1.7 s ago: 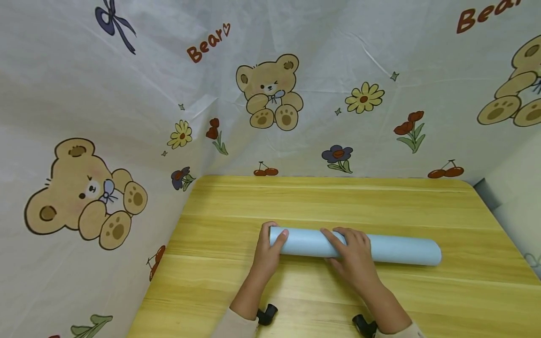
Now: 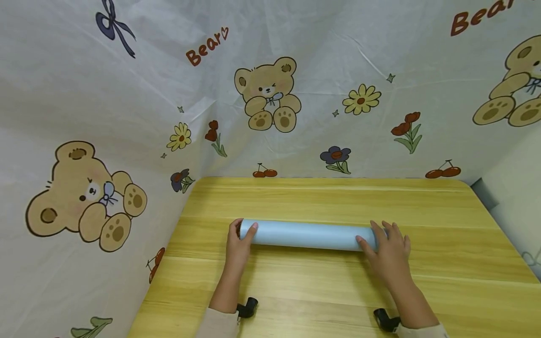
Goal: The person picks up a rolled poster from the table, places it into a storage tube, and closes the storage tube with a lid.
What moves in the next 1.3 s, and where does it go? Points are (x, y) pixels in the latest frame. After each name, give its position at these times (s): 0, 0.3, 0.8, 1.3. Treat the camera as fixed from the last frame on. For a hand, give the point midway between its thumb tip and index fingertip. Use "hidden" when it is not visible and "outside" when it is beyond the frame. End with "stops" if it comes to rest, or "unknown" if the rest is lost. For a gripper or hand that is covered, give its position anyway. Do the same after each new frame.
right hand: (369, 232) (384, 230) stops

